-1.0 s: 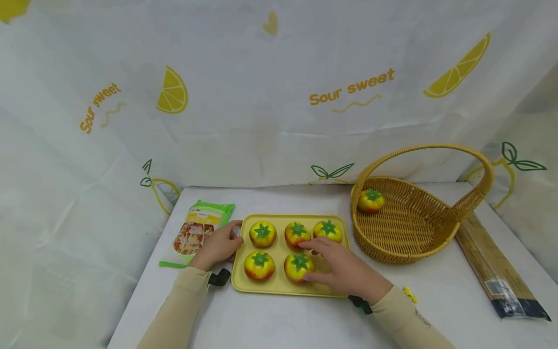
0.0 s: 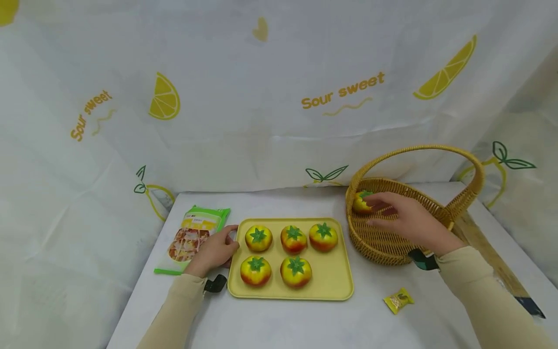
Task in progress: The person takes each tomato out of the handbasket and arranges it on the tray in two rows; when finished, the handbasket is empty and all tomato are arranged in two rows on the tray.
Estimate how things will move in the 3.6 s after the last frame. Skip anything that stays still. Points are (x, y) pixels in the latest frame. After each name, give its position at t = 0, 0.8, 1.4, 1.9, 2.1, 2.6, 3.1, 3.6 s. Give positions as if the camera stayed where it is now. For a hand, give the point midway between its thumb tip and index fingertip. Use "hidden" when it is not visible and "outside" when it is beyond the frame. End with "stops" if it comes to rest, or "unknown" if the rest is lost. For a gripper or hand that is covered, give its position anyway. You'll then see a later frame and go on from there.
yellow-red tomato with green top: (364, 203) (366, 201) (365, 203) (375, 204) (379, 209) (364, 231) (339, 258) (333, 269)
right hand: (372, 213) (370, 200) (367, 205) (376, 205) (379, 209) (365, 232) (341, 259) (334, 271)

